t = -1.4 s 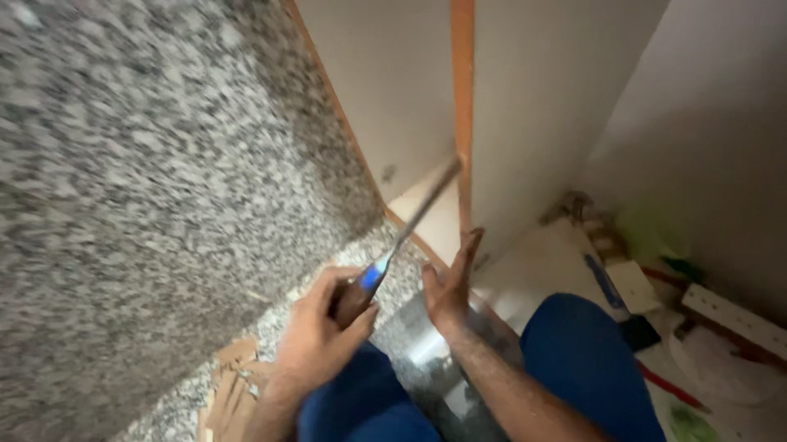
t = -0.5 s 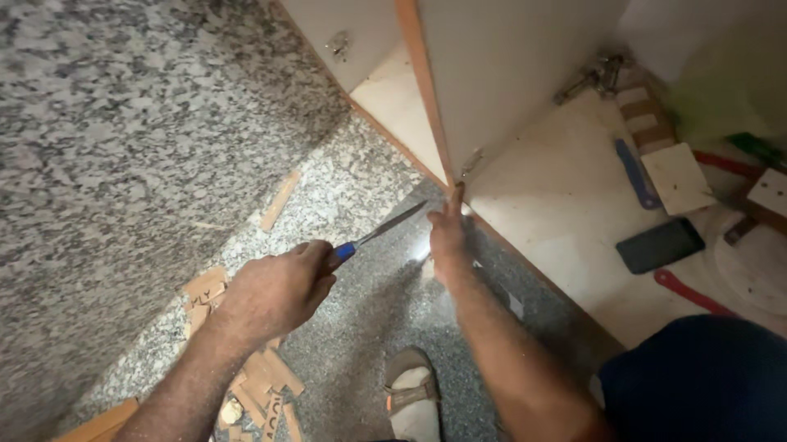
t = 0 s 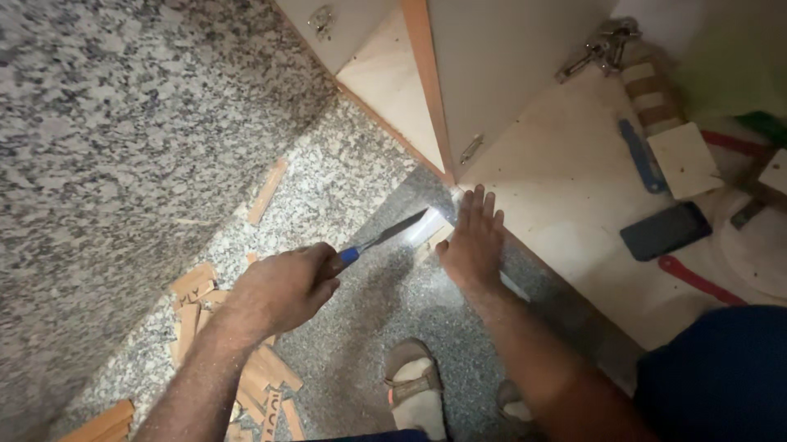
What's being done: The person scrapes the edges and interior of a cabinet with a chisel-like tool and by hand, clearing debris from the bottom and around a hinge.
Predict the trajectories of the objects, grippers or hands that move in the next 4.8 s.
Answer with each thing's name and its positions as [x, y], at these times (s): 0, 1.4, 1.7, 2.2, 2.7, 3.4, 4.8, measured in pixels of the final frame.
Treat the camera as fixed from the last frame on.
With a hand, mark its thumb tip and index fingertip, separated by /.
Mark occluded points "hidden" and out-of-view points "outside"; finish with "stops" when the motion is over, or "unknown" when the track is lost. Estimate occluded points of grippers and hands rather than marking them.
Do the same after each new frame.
wide chisel with brown handle and blue collar: [364, 247] [495, 251] [511, 287] [503, 287] [501, 286] [497, 281] [478, 263]
left hand: [334, 281]/[324, 270] [477, 229]/[480, 227] [488, 235]/[487, 231] [492, 236]/[486, 233] [493, 237]/[479, 230] [489, 234]/[482, 229] [476, 218]/[472, 219]
right hand: [440, 243]/[470, 194] [492, 257]/[492, 240] [512, 320]/[523, 289] [500, 315]/[511, 285] [499, 309]/[506, 279] [492, 309]/[502, 279] [479, 298]/[486, 270]

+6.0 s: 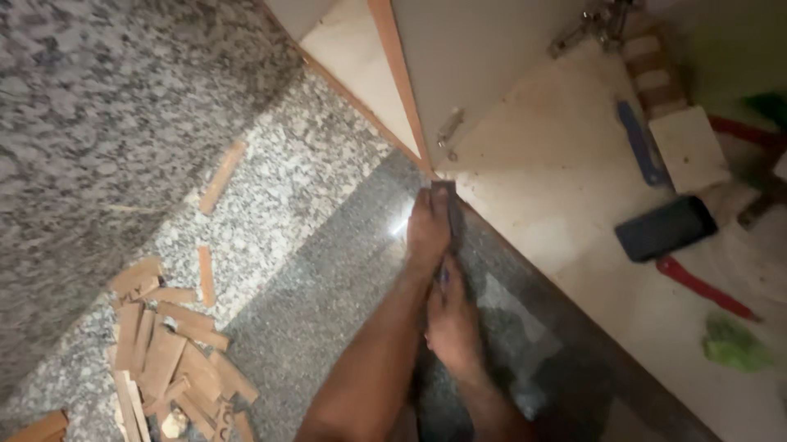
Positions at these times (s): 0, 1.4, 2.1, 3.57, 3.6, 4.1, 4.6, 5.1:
wide chisel with brown handle and blue collar: [444, 258] [452, 261] [473, 255] [451, 254] [450, 253] [452, 258] [455, 250] [490, 258]
left hand: [449, 195]/[443, 197] [447, 190]/[440, 194] [456, 197]/[451, 199] [449, 193]/[443, 199] [449, 193]/[444, 200] [452, 189]/[445, 197] [446, 185]/[442, 194] [461, 206]/[449, 200]
right hand: [439, 282]/[455, 253] [437, 282]/[450, 248] [470, 293]/[478, 257] [444, 291]/[455, 256] [447, 289]/[454, 258] [445, 285]/[451, 260] [450, 285]/[459, 259] [499, 292]/[497, 266]

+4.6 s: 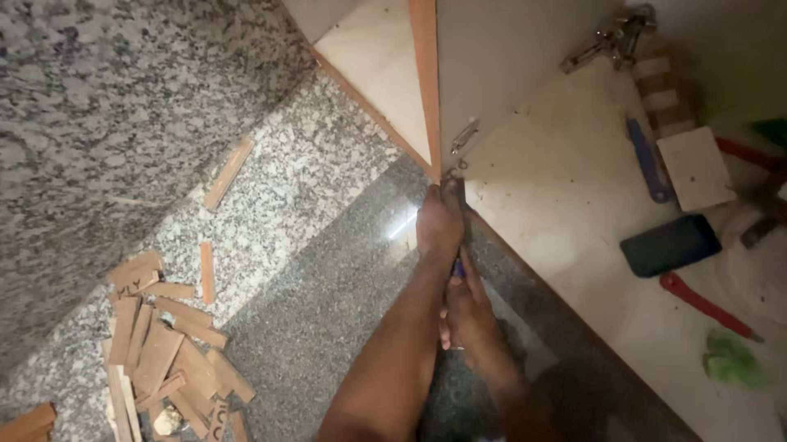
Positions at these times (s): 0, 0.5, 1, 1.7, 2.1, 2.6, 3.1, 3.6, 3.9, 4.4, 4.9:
wide chisel with brown handle and blue collar: [457, 250] [492, 259] [482, 267] [470, 244] [484, 245] [508, 276] [511, 267] [521, 275] [519, 269] stops
left hand: [451, 185]/[445, 195] [465, 207]/[452, 201] [463, 207]/[450, 210] [457, 197]/[452, 208] [461, 188]/[448, 198] [449, 174]/[436, 174] [439, 178]/[438, 186] [454, 176]/[446, 178] [451, 177]/[441, 177] [454, 178]/[455, 196] [469, 182]/[466, 197]
right hand: [452, 285]/[460, 260] [501, 293]/[499, 267] [482, 275]/[477, 239] [479, 271]/[469, 230] [488, 276]/[484, 236] [511, 304]/[515, 265] [518, 302]/[522, 270] [528, 287]/[535, 257] [518, 304]/[526, 270] stops

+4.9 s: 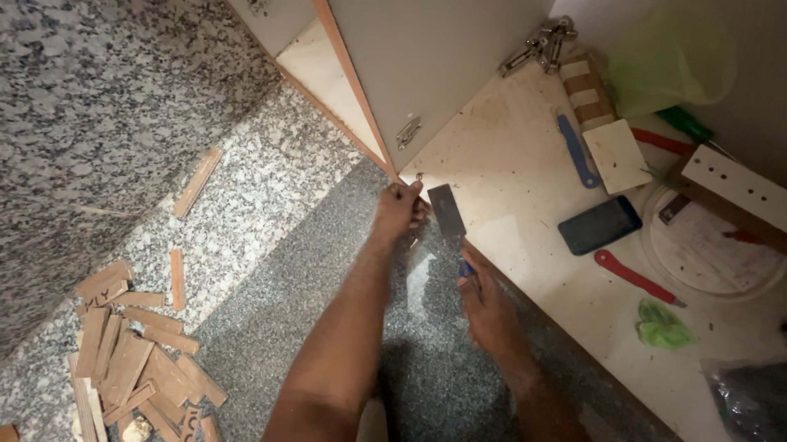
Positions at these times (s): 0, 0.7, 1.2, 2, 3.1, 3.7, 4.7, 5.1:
wide chisel with brown handle and blue collar: [460, 250] [457, 249] [455, 251] [448, 250] [426, 244] [536, 278] outside outside
left hand: [417, 182]/[416, 196] [425, 197]/[425, 205] [429, 207]/[428, 210] [416, 196]/[413, 199] [438, 221]/[429, 216] [554, 293]/[565, 273] outside outside
right hand: [459, 278]/[464, 254] [460, 281]/[462, 252] [468, 284]/[466, 258] [449, 268]/[442, 232] [472, 276]/[497, 239] [520, 349]/[556, 307] outside outside

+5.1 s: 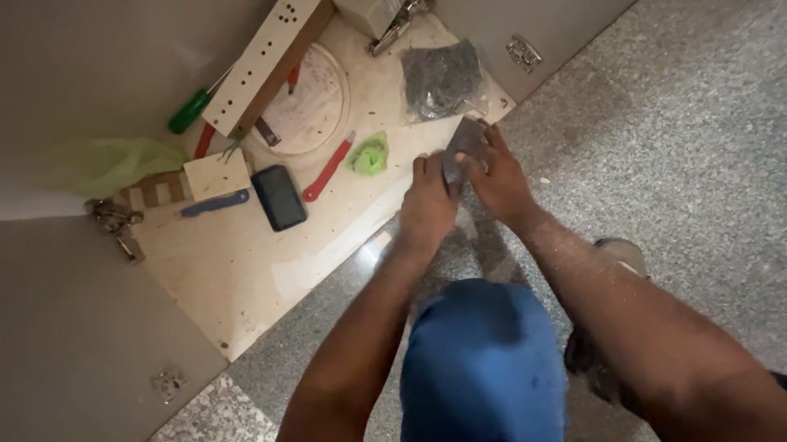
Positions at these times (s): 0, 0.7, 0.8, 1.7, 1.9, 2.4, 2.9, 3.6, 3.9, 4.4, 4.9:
wide chisel with brown handle and blue collar: [450, 188] [471, 183] [473, 182] [498, 194] [501, 194] [491, 176] [488, 177] [492, 168] [490, 170] [488, 171] [488, 178]
clear plastic bag of dark screws: [440, 81] [440, 81] [440, 81] [436, 16] outside stops
left hand: [455, 177]/[437, 151] [477, 176]/[461, 152] [477, 178]/[460, 152] [463, 98]/[451, 93] [492, 156]/[492, 165] [498, 183]/[504, 188] [490, 178]/[500, 188] stops
right hand: [460, 162]/[463, 140] [480, 135]/[473, 146] [481, 133]/[471, 142] [497, 140]/[487, 150] [494, 136]/[484, 148] [494, 112]/[482, 111] [482, 114]/[480, 122] [482, 108]/[479, 115] stops

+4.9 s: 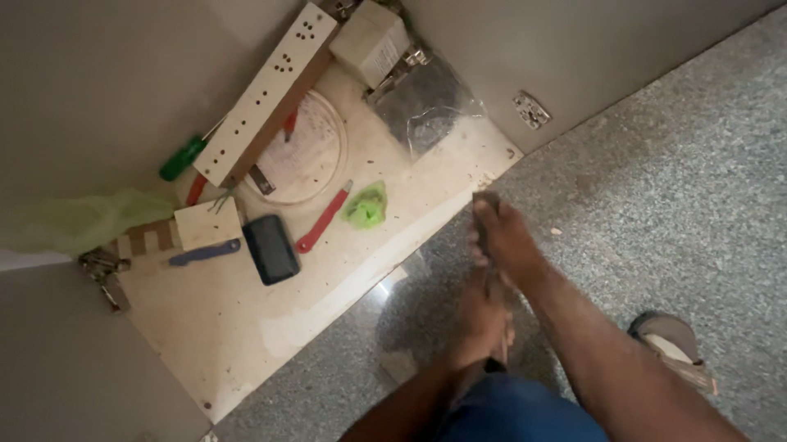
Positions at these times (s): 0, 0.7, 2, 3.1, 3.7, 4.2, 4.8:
wide chisel with brown handle and blue collar: [491, 270] [490, 255] [492, 260] [503, 246] [504, 244] [504, 232] [505, 238]
left hand: [489, 268]/[502, 278] [491, 260]/[502, 278] [496, 255]/[506, 268] [512, 254]/[518, 271] [511, 243]/[517, 265] [506, 242]/[513, 263] [505, 235]/[512, 254]
right hand: [474, 198]/[471, 206] [477, 199]/[472, 207] [483, 191]/[481, 202] [497, 182]/[493, 192] [497, 179]/[493, 191] [498, 174]/[489, 188] [501, 173]/[493, 190]

